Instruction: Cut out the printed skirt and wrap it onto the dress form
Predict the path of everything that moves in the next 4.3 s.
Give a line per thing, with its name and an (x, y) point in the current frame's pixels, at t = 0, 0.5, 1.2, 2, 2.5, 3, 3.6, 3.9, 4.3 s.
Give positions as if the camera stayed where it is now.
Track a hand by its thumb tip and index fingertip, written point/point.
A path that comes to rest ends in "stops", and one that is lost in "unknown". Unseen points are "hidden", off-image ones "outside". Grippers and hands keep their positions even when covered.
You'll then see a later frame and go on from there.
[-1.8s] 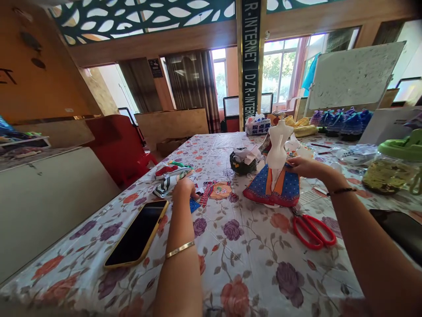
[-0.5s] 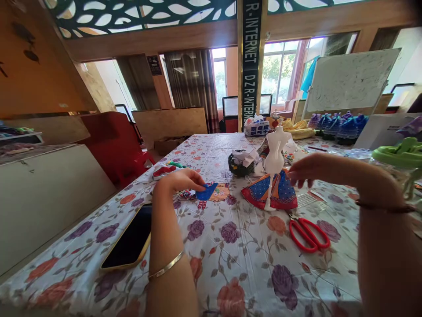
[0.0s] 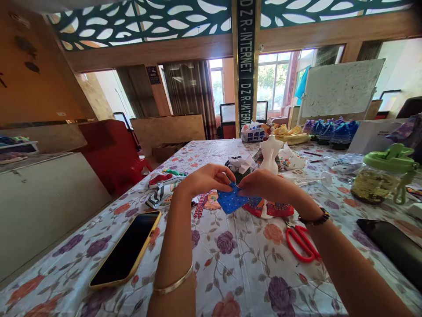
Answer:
blue dotted fabric piece: (231, 200) (240, 196) (243, 195) (247, 195) (251, 194) (249, 195) (252, 191) (250, 191) (251, 198)
left hand: (233, 193)/(235, 184) (236, 191)/(241, 182) (239, 187)/(240, 187) (246, 190)/(251, 186) (245, 192)/(253, 186) (244, 190)/(246, 189) (230, 172)/(229, 168) (227, 179)/(231, 173) (233, 191)/(240, 178)
right hand: (240, 195)/(243, 199) (247, 191)/(245, 190) (251, 189)/(254, 193) (254, 185)/(255, 190) (258, 186)/(245, 187) (266, 184)/(248, 184) (265, 187)/(269, 192) (264, 191)/(265, 195) (273, 197)/(264, 200)

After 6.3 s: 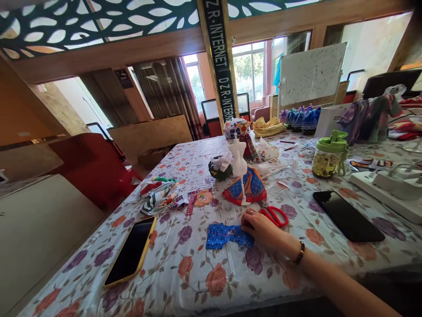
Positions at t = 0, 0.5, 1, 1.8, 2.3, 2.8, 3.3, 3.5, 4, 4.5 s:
phone in yellow case: (132, 250) (132, 250) (132, 250) (132, 250) (124, 231) (127, 245) (148, 250) (168, 252) (172, 256) (172, 256)
right hand: (243, 228)/(244, 229) (242, 227)/(244, 229) (244, 218)/(240, 219) (244, 216)/(242, 218) (242, 219)/(241, 223) (243, 222)/(240, 224) (243, 223)/(241, 225) stops

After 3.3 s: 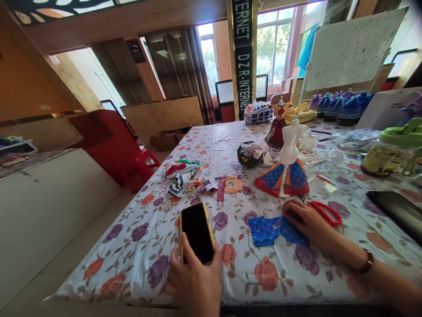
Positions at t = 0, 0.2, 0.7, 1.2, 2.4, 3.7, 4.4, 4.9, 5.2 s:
phone in yellow case: (196, 233) (219, 239) stops
left hand: (213, 243)/(181, 235) (243, 262)/(208, 243) (229, 279)/(208, 251) (208, 283)/(206, 258) (213, 295)/(223, 266) (212, 276)/(200, 236) (233, 261)/(202, 236) (246, 260)/(209, 239) (242, 257)/(207, 240)

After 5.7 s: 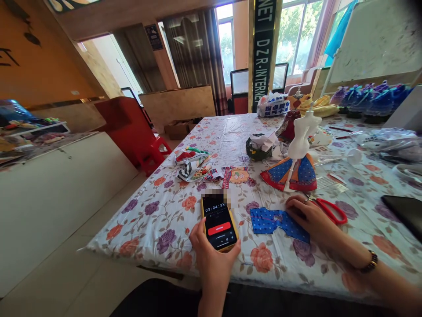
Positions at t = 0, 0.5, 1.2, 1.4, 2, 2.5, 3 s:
phone in yellow case: (218, 220) (219, 220) (203, 219) (195, 215) (186, 211) stops
left hand: (234, 237)/(207, 218) (236, 233)/(205, 219) (220, 231)/(189, 220) (210, 227)/(179, 217) (205, 220)/(178, 211) (253, 221)/(258, 209) (283, 216)/(279, 208)
right hand: (289, 210)/(287, 211) (284, 218)/(285, 210) (288, 215)/(290, 212) (289, 214)/(292, 214) (293, 212)/(289, 207) (298, 211)/(286, 203) (298, 209)/(284, 202)

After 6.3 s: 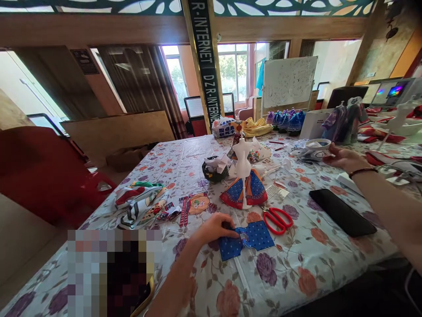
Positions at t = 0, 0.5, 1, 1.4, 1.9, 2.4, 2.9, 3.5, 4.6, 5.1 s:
blue dotted fabric piece: (246, 239) (244, 237) (244, 238) (244, 237) (245, 236) (245, 236) (245, 237) (244, 237) (238, 233) (237, 233)
large white tape roll: (319, 149) (310, 160) (302, 183) (293, 208) (296, 206) (293, 207) (297, 222) stops
left hand: (240, 237)/(234, 234) (238, 233)/(239, 229) (239, 231)/(240, 229) (239, 231)/(240, 228) (239, 230)/(239, 228) (239, 230)/(239, 228) (239, 229)/(239, 228) (239, 229)/(239, 228) (236, 225)/(233, 226) (239, 229)/(238, 218)
right hand: (329, 137)/(328, 136) (323, 156)/(318, 156) unknown

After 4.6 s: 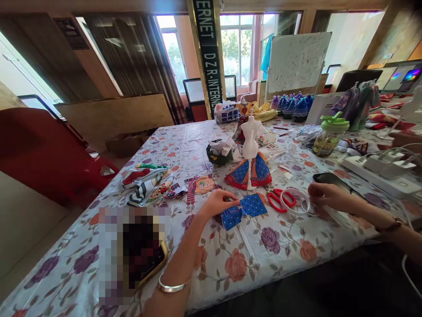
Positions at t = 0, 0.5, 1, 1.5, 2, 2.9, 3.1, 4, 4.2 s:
left hand: (241, 202)/(238, 203) (244, 206)/(242, 196) (250, 224)/(252, 202) (236, 187)/(239, 190) (234, 188)/(237, 182) (235, 186)/(236, 181) (237, 187)/(238, 182) (240, 187)/(240, 183) (242, 189)/(244, 188)

